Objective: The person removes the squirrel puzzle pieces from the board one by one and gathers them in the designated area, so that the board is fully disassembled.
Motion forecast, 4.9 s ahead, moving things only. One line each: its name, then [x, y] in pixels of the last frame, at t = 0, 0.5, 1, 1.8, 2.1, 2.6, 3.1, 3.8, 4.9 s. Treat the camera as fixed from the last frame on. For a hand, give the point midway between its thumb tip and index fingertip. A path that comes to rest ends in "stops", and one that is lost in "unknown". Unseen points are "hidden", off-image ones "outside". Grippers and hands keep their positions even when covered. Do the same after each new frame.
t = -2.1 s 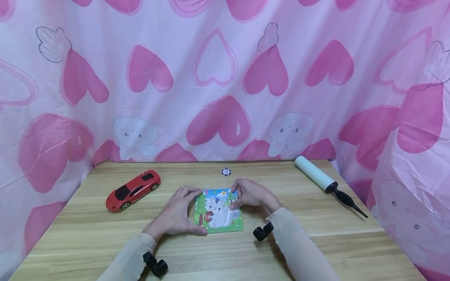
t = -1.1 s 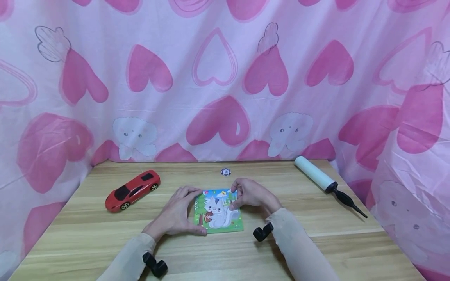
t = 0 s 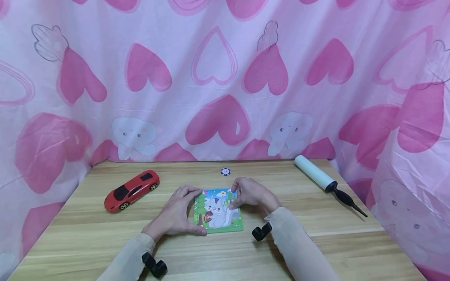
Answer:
blue and green corner puzzle piece: [230, 196] [230, 196] [230, 196] [230, 195] [230, 195] [229, 195] [229, 194] [231, 190] [271, 176]
right hand: [231, 202] [232, 202] [232, 201] [231, 199] [232, 199] [231, 198] [231, 198] [232, 191] [275, 176]

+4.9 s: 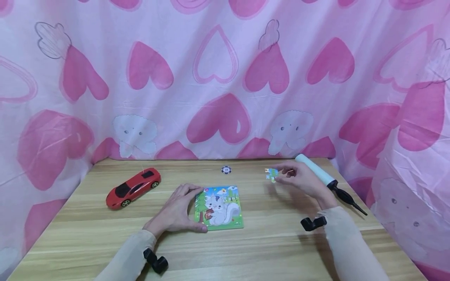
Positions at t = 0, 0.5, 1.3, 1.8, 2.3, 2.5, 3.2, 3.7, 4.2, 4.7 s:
blue and green corner puzzle piece: [271, 174] [287, 180] [288, 190] stops
right hand: [275, 174] [292, 180] [291, 189] [292, 189] [292, 190] [292, 189] [283, 169] [258, 173] [237, 191] [235, 202]

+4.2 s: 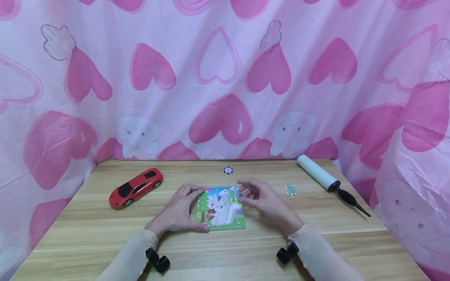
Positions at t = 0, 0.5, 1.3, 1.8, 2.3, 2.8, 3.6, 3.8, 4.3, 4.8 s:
right hand: [239, 192] [236, 203] [232, 207] [231, 208] [231, 208] [231, 208] [231, 206] stops

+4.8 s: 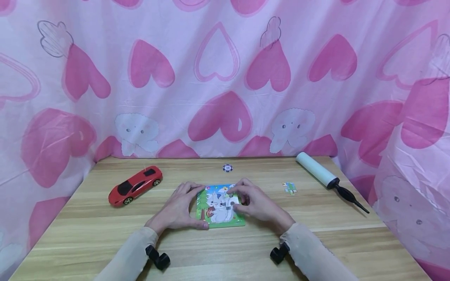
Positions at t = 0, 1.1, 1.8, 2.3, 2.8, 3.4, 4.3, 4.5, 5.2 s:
white and green edge puzzle piece: [232, 200] [266, 179] [293, 189] [296, 204] stops
right hand: [230, 201] [267, 178] [294, 190] [298, 205] [298, 207] [299, 208] [290, 187] [282, 181] [240, 194]

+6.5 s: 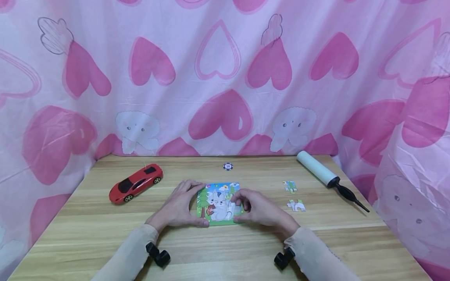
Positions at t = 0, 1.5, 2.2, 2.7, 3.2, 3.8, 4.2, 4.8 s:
green and white corner puzzle piece: [236, 212] [242, 199] [277, 186] [295, 192] [304, 213] [306, 226] stops
right hand: [232, 212] [242, 200] [278, 188] [297, 193] [307, 215] [308, 227] stops

